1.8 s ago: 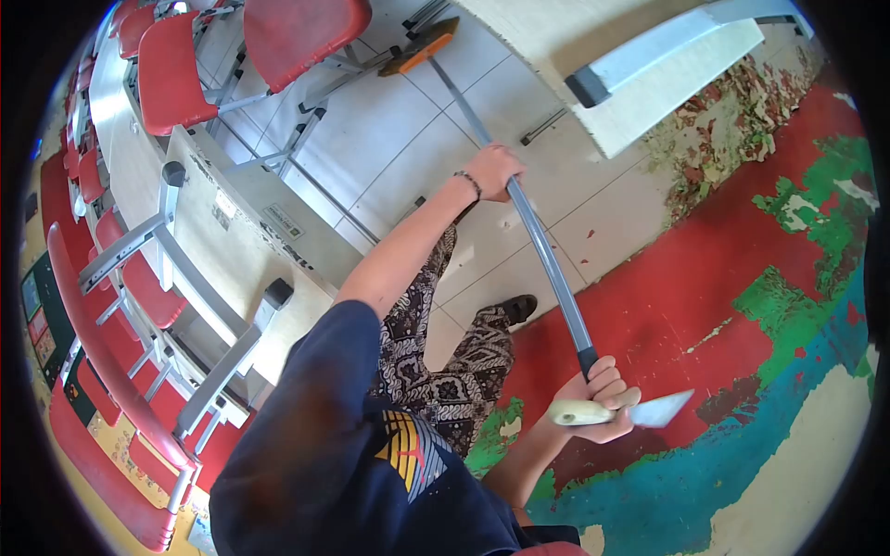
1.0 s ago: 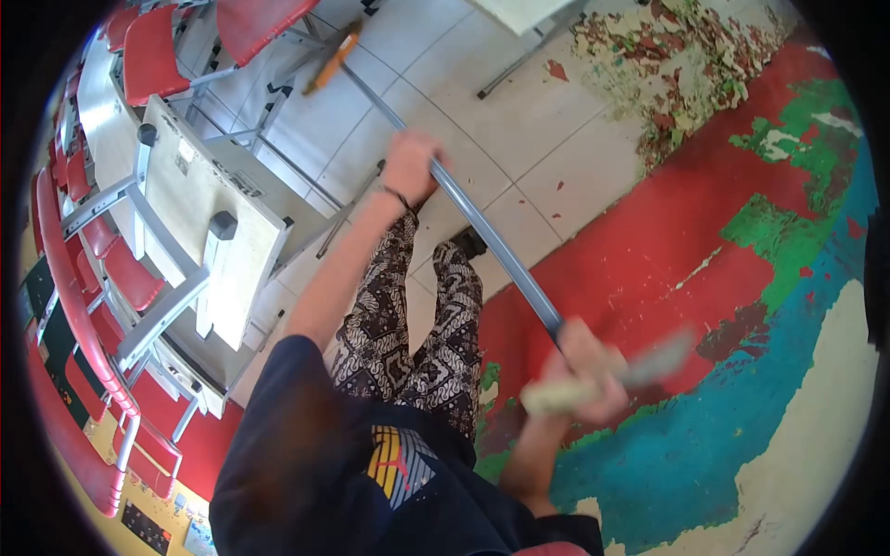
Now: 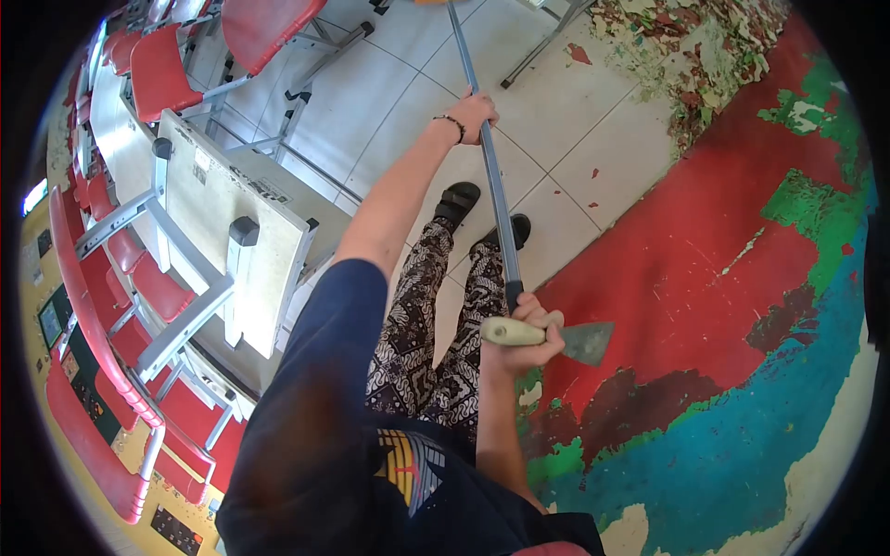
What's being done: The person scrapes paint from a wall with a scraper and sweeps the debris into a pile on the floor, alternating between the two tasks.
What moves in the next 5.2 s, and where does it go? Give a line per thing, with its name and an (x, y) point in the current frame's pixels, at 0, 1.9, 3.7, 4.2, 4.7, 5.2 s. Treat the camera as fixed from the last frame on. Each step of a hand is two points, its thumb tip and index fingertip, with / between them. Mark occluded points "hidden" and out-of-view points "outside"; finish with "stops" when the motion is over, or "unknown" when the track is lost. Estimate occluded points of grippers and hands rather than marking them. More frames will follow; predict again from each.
broom with grey handle and orange head: (487, 142) (710, 240) (663, 219) (583, 169) stops
metal paint scraper with pale handle: (551, 336) hidden (609, 435) (583, 225) (571, 215) (582, 219)
left hand: (485, 135)/(483, 129) (738, 277)/(738, 265) (659, 246)/(663, 238) (528, 224)/(542, 227) (547, 212)/(546, 213) (558, 214)/(562, 221)

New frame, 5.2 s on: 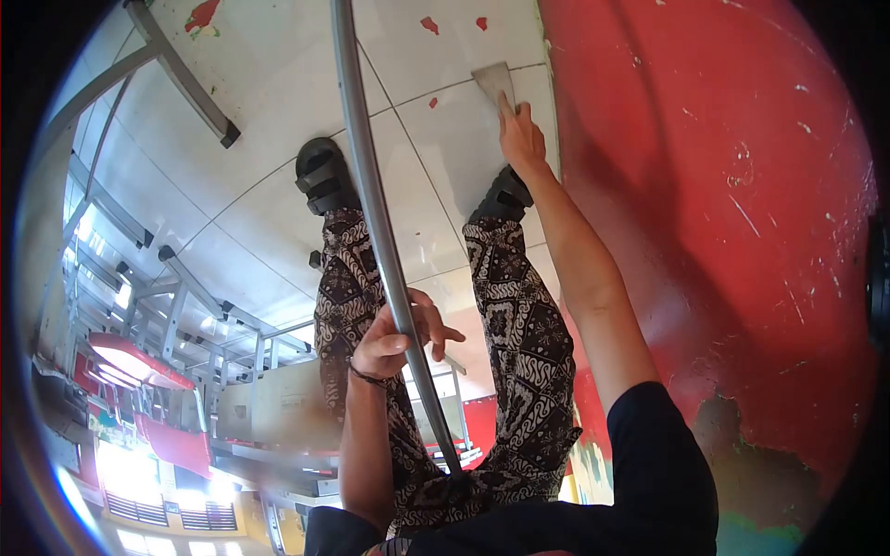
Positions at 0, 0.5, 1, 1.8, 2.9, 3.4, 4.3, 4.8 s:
broom with grey handle and orange head: (362, 153) (369, 173) (369, 204) (345, 291) (343, 278) (333, 273) outside outside
metal paint scraper with pale handle: (502, 97) (448, 18) (461, 67) (392, 139) (438, 264) (436, 258) outside outside
left hand: (397, 342)/(430, 295) (404, 344)/(431, 311) (398, 347)/(428, 313) (345, 380)/(387, 368) (351, 370)/(391, 354) (343, 371)/(382, 353) (494, 543)/(466, 541) (551, 512)/(559, 499)
right hand: (500, 109)/(501, 87) (441, 36)/(449, 12) (448, 99)/(455, 73) (379, 175)/(385, 150) (438, 272)/(445, 254) (430, 265)/(437, 247) outside outside

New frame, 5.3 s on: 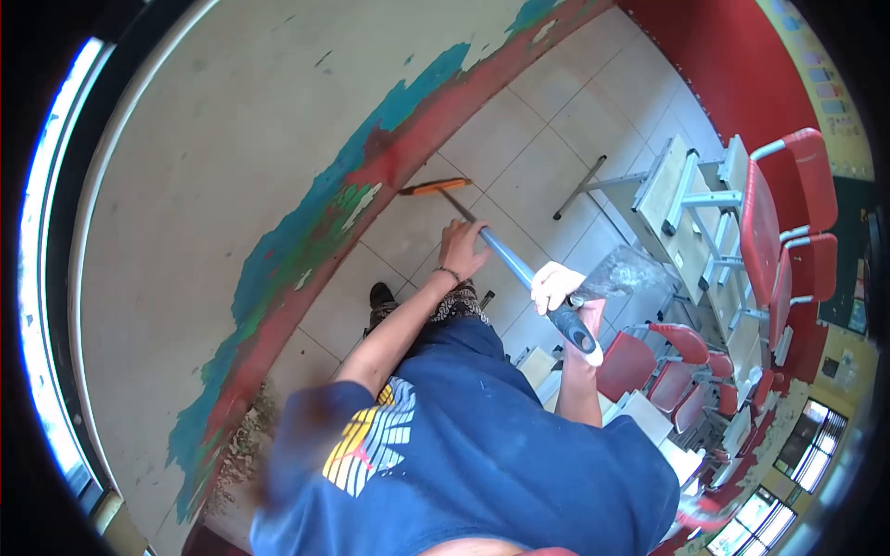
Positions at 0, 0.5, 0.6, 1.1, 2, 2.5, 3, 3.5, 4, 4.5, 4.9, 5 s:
broom with grey handle and orange head: (484, 234) (553, 150) (542, 157) (464, 222) (380, 275) (312, 348) (376, 292) (287, 405) (257, 436) (287, 359) (253, 413) (250, 436)
metal paint scraper with pale handle: (605, 282) (660, 181) (651, 176) (560, 212) (443, 292) (297, 338) (305, 317) (236, 449) (213, 464) (242, 430) (200, 456) (201, 484)
left hand: (487, 242)/(486, 228) (541, 172)/(543, 165) (531, 182)/(534, 175) (456, 241)/(455, 235) (409, 263)/(406, 260) (339, 313)/(333, 307) (396, 247)/(393, 244) (297, 358)/(293, 357) (267, 393)/(258, 393) (322, 292)/(309, 283) (276, 366)/(267, 361) (269, 386)/(260, 383)
right hand: (590, 349)/(550, 306) (645, 197)/(631, 187) (635, 197)/(623, 190) (558, 250)/(553, 228) (431, 342)/(427, 316) (318, 364)/(320, 349) (319, 339)/(318, 324) (259, 455)/(256, 444) (231, 469)/(229, 453) (245, 433)/(239, 428) (215, 458)/(217, 460) (217, 484)/(218, 483)

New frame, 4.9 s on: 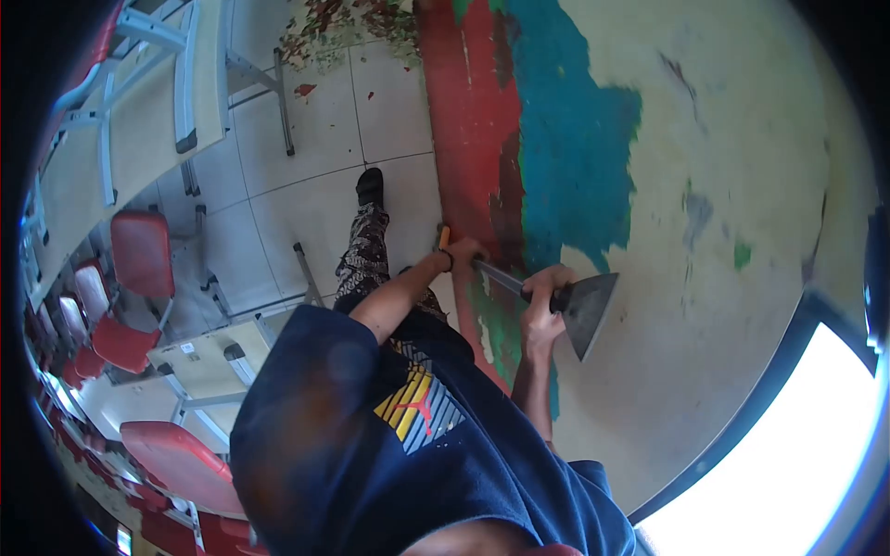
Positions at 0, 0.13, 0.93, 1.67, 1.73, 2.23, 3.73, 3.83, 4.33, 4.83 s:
broom with grey handle and orange head: (483, 267) (466, 220) (431, 2) (339, 112) (345, 106) (356, 71) (357, 44) (357, 24) (367, 48) (335, 39)
metal paint scraper with pale handle: (577, 304) (578, 255) (683, 90) (430, 2) outside outside outside outside outside outside
left hand: (474, 273)/(485, 264) (464, 237)/(474, 226) (448, 28)/(445, 18) (351, 134)/(346, 122) (361, 121)/(357, 109) (379, 78)/(377, 70) (380, 44)/(374, 50) (384, 18)/(379, 27) (403, 58)/(394, 66) (390, 62)/(383, 66)
right hand: (542, 276)/(539, 290) (527, 214)/(528, 232) (606, 45)/(605, 56) (409, 12)/(416, 17) (431, 1)/(437, 7) outside outside outside outside outside

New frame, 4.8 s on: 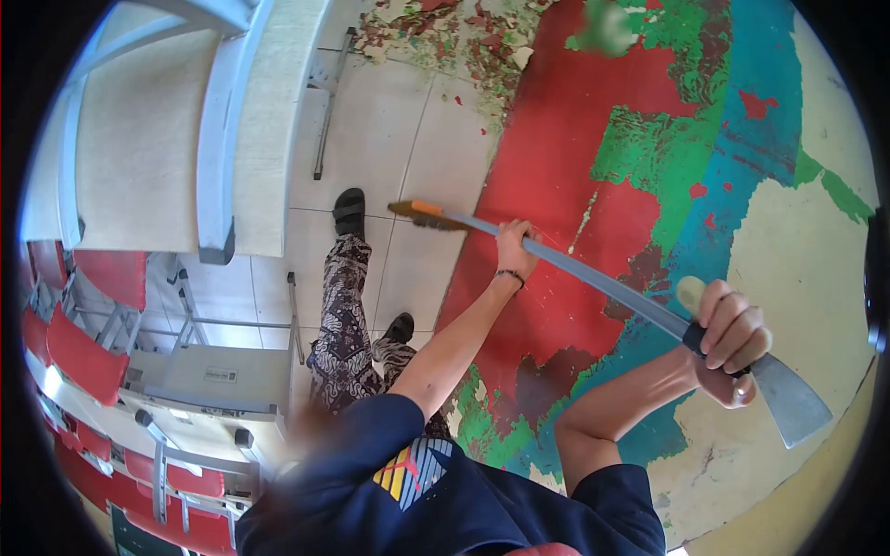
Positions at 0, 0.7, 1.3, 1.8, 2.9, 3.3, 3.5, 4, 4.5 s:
broom with grey handle and orange head: (535, 247) (645, 239) (517, 307) (503, 180) outside (575, 41) (528, 132) (550, 11) outside
metal paint scraper with pale handle: (762, 368) (703, 446) (578, 388) (504, 349) outside (598, 170) (553, 315) (553, 115) (682, 60)
left hand: (535, 236)/(527, 241) (610, 208)/(606, 206) (487, 344)/(486, 340) (490, 202)/(490, 199) (429, 216)/(418, 200) outside outside outside outside
right hand: (735, 383)/(728, 367) (697, 431)/(688, 429) (558, 456)/(560, 455) (501, 349)/(504, 335) outside (586, 167)/(586, 172) (541, 307)/(549, 292) (539, 115)/(544, 118) (669, 48)/(658, 39)

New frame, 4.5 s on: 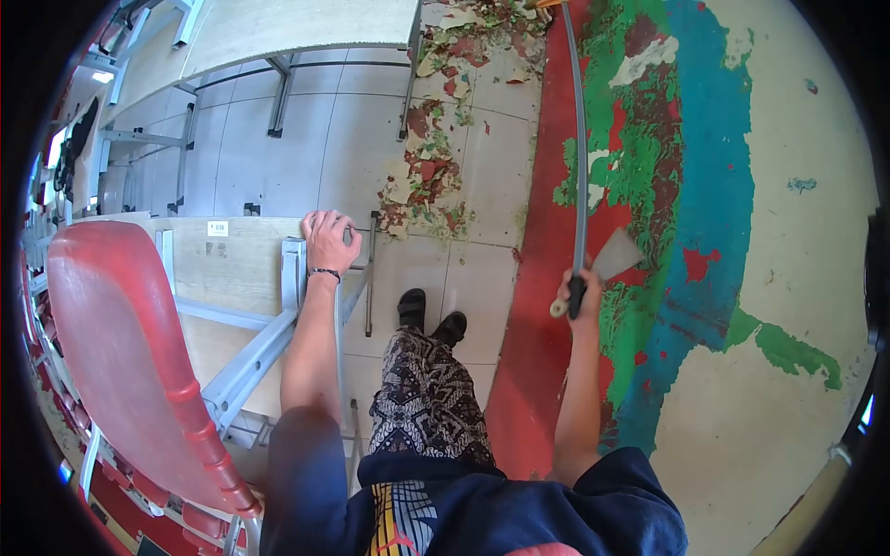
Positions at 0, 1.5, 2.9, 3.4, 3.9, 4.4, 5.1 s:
broom with grey handle and orange head: (581, 132) (531, 269) (515, 186) (457, 270) (481, 101) (474, 228) (500, 105)
metal paint scraper with pale handle: (601, 270) (555, 407) (528, 291) (479, 425) (492, 155) (492, 381) (523, 166)
left hand: (351, 230)/(349, 228) (351, 235)/(353, 226) (504, 189)/(516, 184) (466, 309)/(462, 292) (483, 110)/(467, 98) (481, 269)/(467, 248) (503, 105)/(491, 103)
right hand: (584, 268)/(581, 251) (523, 409)/(526, 412) (502, 290)/(495, 296) (462, 422)/(454, 436) (481, 146)/(470, 160) (476, 373)/(463, 382) (500, 162)/(492, 174)

